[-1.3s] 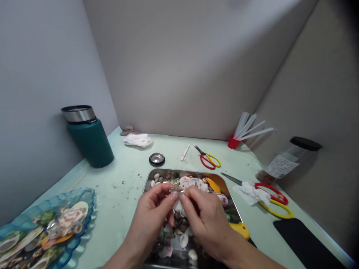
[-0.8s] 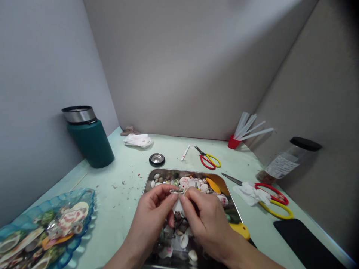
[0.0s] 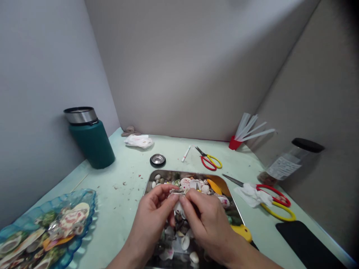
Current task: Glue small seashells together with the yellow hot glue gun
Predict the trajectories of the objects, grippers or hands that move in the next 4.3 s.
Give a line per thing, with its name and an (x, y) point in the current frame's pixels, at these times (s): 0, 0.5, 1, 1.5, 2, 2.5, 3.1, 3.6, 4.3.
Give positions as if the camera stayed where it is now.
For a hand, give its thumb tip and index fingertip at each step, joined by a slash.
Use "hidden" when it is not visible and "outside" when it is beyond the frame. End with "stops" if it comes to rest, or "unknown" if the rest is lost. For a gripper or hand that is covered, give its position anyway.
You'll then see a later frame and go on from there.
right hand: (183, 199)/(189, 215) (183, 200)/(189, 217) (183, 200)/(191, 217) (184, 201)/(191, 217) (183, 201)/(191, 217) (183, 202)/(189, 219) (184, 200)/(189, 216) (189, 198)/(185, 198) (184, 198)/(185, 202)

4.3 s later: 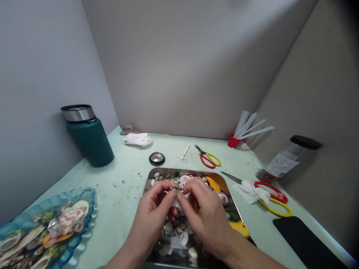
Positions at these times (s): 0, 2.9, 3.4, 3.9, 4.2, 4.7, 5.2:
white seashell with metal pin: (177, 197) (203, 173) (193, 180) (177, 197) stops
blue shell-shaped dish: (45, 231) (153, 192) (122, 201) (96, 208) stops
batch of assorted seashells: (50, 232) (175, 199) (187, 215) hidden hidden hidden hidden
left hand: (179, 189)/(178, 188) (126, 198)/(124, 201) unknown
right hand: (182, 194)/(184, 199) (211, 178)/(206, 172) (201, 181)/(197, 179) (184, 196)/(184, 203) (182, 197)/(180, 202) (183, 196)/(179, 202) (184, 200)/(183, 210)

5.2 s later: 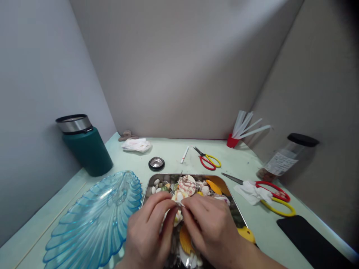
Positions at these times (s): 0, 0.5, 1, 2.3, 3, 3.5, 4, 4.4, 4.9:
left hand: (169, 209)/(176, 205) (168, 211)/(176, 207) (168, 209)/(175, 206) (171, 207)/(176, 207) (171, 206)/(177, 202) (176, 206)/(177, 205) (176, 206)/(178, 202) stops
right hand: (186, 207)/(185, 217) (186, 209)/(184, 219) (185, 212)/(185, 222) (181, 214)/(188, 226) (182, 209)/(182, 217) (184, 207)/(183, 213) (186, 207)/(180, 207) (185, 209)/(180, 208) (185, 209)/(181, 210)

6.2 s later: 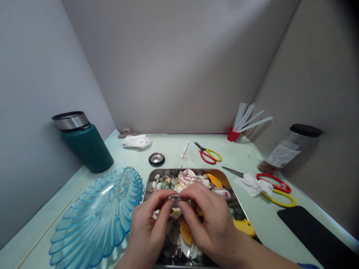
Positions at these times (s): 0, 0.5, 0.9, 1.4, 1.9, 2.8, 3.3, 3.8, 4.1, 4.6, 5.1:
white seashell with metal pin: (176, 200) (177, 202) (178, 205) (176, 204) (178, 208) (175, 202) (174, 203) (173, 202) (171, 210) (171, 217) (176, 201)
left hand: (172, 201)/(178, 198) (172, 205)/(180, 198) (171, 208)/(182, 203) (175, 202)/(179, 197) (174, 208)/(183, 205) (173, 201)/(178, 195) (175, 203)/(178, 199) (172, 194)/(173, 190) (173, 195)/(178, 183) (174, 197)/(185, 189) (170, 195)/(175, 196)
right hand: (185, 205)/(180, 203) (187, 205)/(181, 203) (188, 209)/(181, 205) (185, 208)/(181, 204) (189, 211)/(183, 208) (185, 210)/(184, 203) (188, 205)/(186, 208) (184, 207)/(184, 208) (185, 211)/(181, 204) (183, 216)/(180, 213) (183, 204)/(185, 206)

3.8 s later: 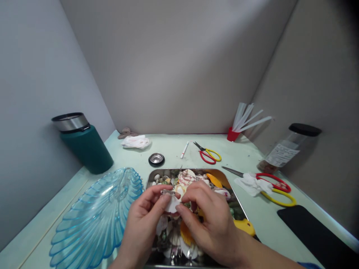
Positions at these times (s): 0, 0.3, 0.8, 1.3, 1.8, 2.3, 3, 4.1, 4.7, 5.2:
white seashell with metal pin: (172, 202) (170, 210) (170, 217) (175, 201) (175, 199) (177, 201) (176, 201) (176, 210) (173, 204) (176, 199)
left hand: (171, 194)/(172, 190) (173, 195)/(177, 183) (173, 197)/(184, 189) (169, 195)/(174, 196) (173, 197)/(173, 199) (171, 204)/(178, 204) (171, 205)/(175, 200) (179, 211)/(179, 211) (175, 204)/(176, 204) (173, 203)/(174, 205)
right hand: (183, 207)/(183, 208) (184, 211)/(180, 204) (182, 215)/(178, 212) (182, 204)/(184, 206) (180, 202)/(185, 208) (184, 205)/(182, 207) (184, 203)/(182, 204) (188, 211)/(182, 211) (184, 208)/(179, 209) (186, 200)/(180, 205)

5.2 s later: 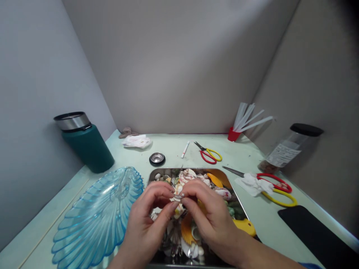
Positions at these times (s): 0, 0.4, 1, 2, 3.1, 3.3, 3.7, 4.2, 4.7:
white seashell with metal pin: (177, 198) (176, 198) (176, 199) (177, 197) (176, 203) (176, 206) (175, 195) (176, 193) (170, 200)
left hand: (173, 202)/(175, 204) (173, 200)/(175, 205) (170, 203)/(176, 204) (176, 199)/(176, 199) (176, 205)/(176, 201) (176, 206)/(177, 202) (176, 196)/(172, 188) (178, 197)/(173, 184) (174, 204)/(170, 188)
right hand: (187, 199)/(181, 204) (186, 199)/(179, 204) (185, 199)/(178, 203) (183, 198)/(181, 204) (189, 204)/(181, 204) (190, 205)/(182, 206) (183, 199)/(183, 206) (184, 199)/(184, 207) (179, 214)/(176, 214)

